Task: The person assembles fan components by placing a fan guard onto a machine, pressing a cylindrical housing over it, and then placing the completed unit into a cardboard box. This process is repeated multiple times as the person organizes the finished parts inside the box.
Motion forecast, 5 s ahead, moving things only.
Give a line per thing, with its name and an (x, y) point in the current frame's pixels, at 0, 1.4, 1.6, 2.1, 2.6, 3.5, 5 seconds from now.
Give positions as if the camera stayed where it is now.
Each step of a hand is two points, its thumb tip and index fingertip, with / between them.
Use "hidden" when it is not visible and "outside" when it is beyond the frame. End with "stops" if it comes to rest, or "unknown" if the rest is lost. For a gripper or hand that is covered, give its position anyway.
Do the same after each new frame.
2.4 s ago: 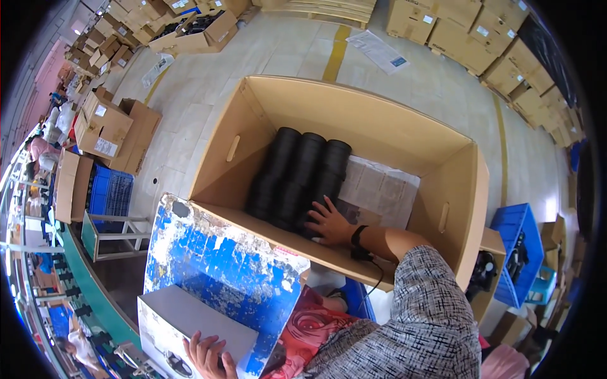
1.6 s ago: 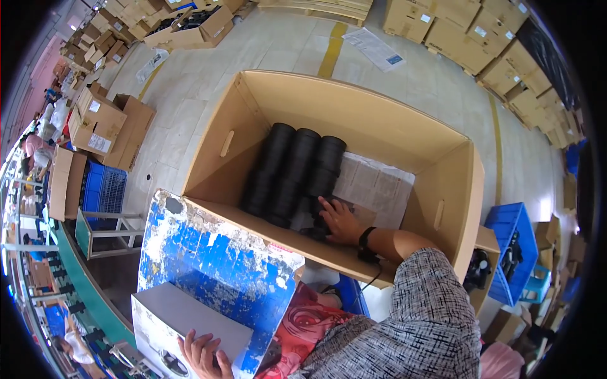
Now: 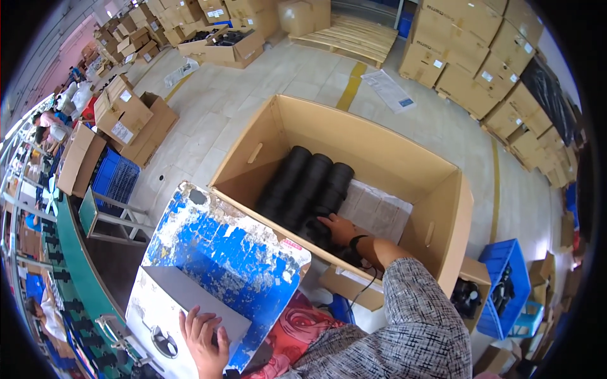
bunch of black ring guards: (319, 230) (224, 268) stops
black ring fan guard: hidden (262, 266) (278, 266) (285, 274) stops
black ring fan guard: hidden hidden hidden hidden hidden (305, 191) (208, 228)
left hand: (223, 328)/(222, 325) (215, 341)/(213, 337) (212, 338)/(211, 334) (212, 332)/(211, 328) (211, 329)/(210, 325) (206, 332)/(205, 327) (210, 326)/(207, 320)
right hand: (331, 233)/(319, 215) (257, 269)/(243, 250) (265, 264)/(250, 253) (302, 201)/(298, 196) (331, 210)/(327, 206) (313, 200)/(315, 199) (338, 190)/(329, 180)

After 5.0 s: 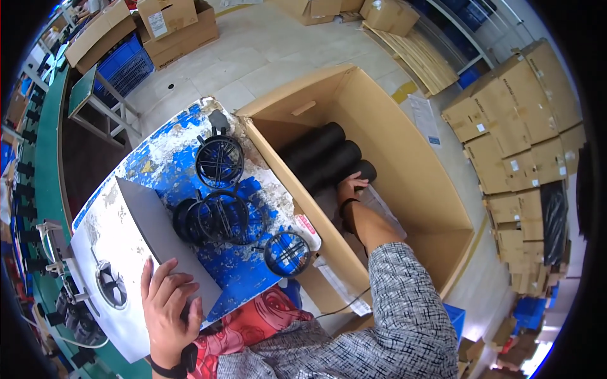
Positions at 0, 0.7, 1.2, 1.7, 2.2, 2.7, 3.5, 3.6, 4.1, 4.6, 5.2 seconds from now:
black ring fan guard: (220, 162) (220, 162) (220, 162) (220, 162) (220, 162) (167, 158) (132, 279) (145, 343) outside outside outside
bunch of black ring guards: hidden (298, 189) (226, 272) (241, 277) stops
bunch of black ring guards: (365, 171) (365, 171) (365, 171) (361, 171) (367, 181) (335, 182) (236, 187) (218, 188) stops
left hand: (195, 301)/(194, 292) (189, 304)/(188, 294) (196, 307)/(195, 298) (196, 300)/(195, 290) (183, 305)/(181, 296) (184, 346)/(181, 338) outside unknown
right hand: (365, 189)/(361, 175) (327, 216)/(323, 204) (264, 277)/(252, 267) (356, 176)/(368, 162) (374, 175)/(380, 168) (149, 154)/(152, 140) outside/(85, 360) outside unknown

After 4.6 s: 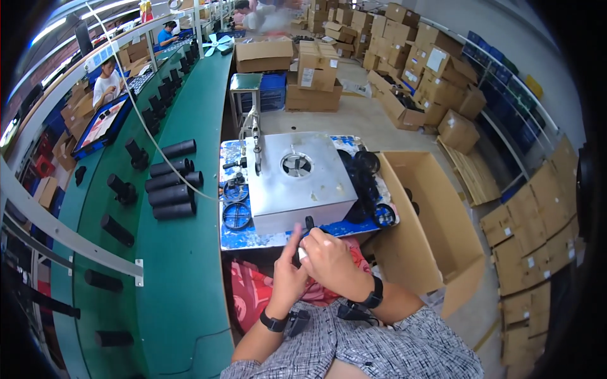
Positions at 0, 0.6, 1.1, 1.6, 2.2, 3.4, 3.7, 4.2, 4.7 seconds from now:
black ring fan guard: (309, 246) (322, 231) (304, 210) (298, 158) stops
black cylindrical housing: (118, 230) (118, 230) (118, 230) (118, 230) (118, 230) (118, 230) (118, 230) (118, 230) (120, 192)
left hand: (309, 255)/(289, 224) (340, 224)/(323, 199) (313, 202)/(301, 183) (299, 152)/(290, 144) (278, 153)/(273, 143) (307, 162)/(306, 156) (303, 163)/(303, 156) (132, 174)/(125, 162) (117, 188)/(104, 178)
right hand: (307, 254)/(307, 247) (352, 213)/(350, 195) (326, 200)/(328, 177) (309, 151)/(316, 135) (312, 156)/(312, 138) (309, 151)/(307, 141) (307, 148)/(306, 142) (326, 167)/(327, 155) (318, 168)/(321, 160)

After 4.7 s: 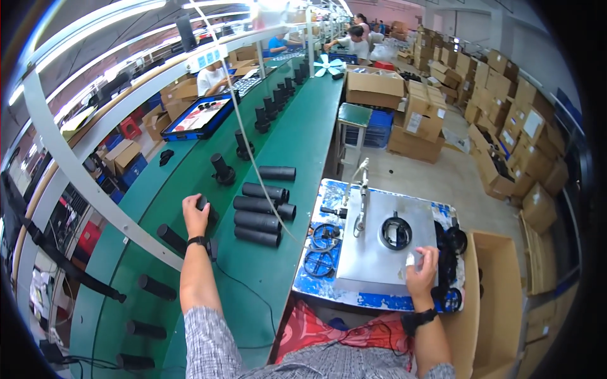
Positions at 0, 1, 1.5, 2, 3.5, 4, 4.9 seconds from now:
black ring fan guard: (396, 233) (396, 233) (397, 234) (399, 233) (395, 248) (331, 250) (259, 187)
black cylindrical housing: (206, 208) (416, 219) (416, 220) (414, 219) (400, 263) (330, 268) (248, 176)
black cylindrical housing: (173, 238) (173, 238) (173, 238) (173, 238) (173, 238) (173, 238) (212, 245)
left hand: (203, 205)/(192, 191) (341, 279)/(329, 257) (338, 220)/(338, 207) (338, 211)/(334, 206) (382, 303)/(378, 289) (331, 301)/(328, 293) (204, 182)/(196, 171)
right hand: (411, 258)/(417, 251) (401, 232)/(418, 216) (401, 231)/(415, 213) (402, 232)/(411, 214) (388, 280)/(394, 272) (340, 288)/(344, 280) (364, 252)/(371, 244)

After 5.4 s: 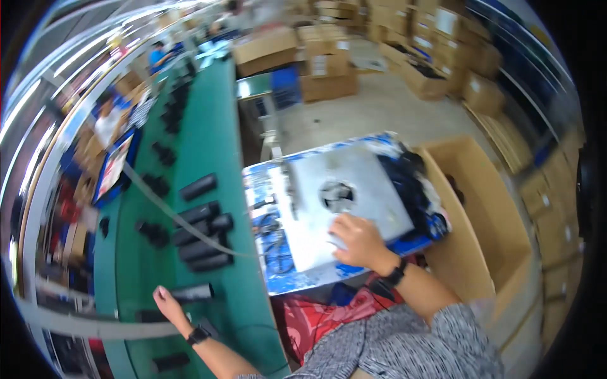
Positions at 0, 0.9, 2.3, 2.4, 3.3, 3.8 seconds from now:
black ring fan guard: (436, 226) (437, 224) (360, 285) (359, 284) (340, 194) (343, 198)
black cylindrical housing: (193, 293) (212, 281) stops
left hand: (162, 285)/(158, 285) (294, 320)/(278, 313) (369, 288)/(364, 278) (368, 289)/(363, 278) (347, 202)/(334, 196) (300, 213)/(295, 210)
right hand: (336, 247)/(336, 234) (459, 215)/(457, 211) (396, 280)/(392, 262) (390, 283)/(384, 263) (360, 202)/(364, 183) (357, 216)/(361, 182)

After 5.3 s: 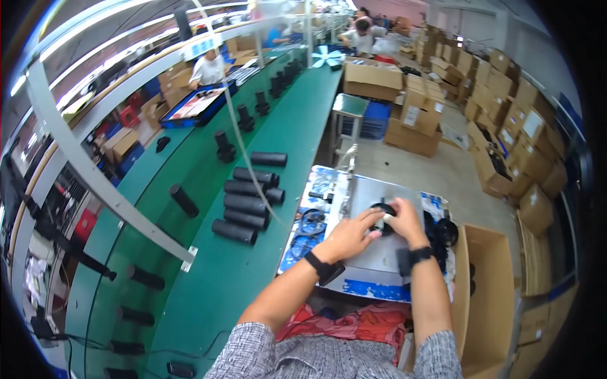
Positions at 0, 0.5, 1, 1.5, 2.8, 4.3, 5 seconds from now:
black ring fan guard: (381, 219) (374, 216) (374, 216) (374, 216) (379, 218) (189, 213) (244, 196)
black cylindrical housing: (184, 201) (187, 202) (316, 215) (402, 203) (392, 202) (189, 201) (236, 184)
left hand: (375, 233)/(383, 218) (181, 191)/(177, 180) (312, 249)/(317, 222) (328, 264)/(325, 247) (319, 196)/(317, 189) (188, 185)/(178, 173) (257, 251)/(254, 235)
right hand: (388, 213)/(392, 205) (389, 250)/(390, 245) (346, 254)/(354, 231) (390, 207)/(405, 193) (381, 215)/(395, 199) (383, 286)/(384, 276) (456, 227)/(458, 229)

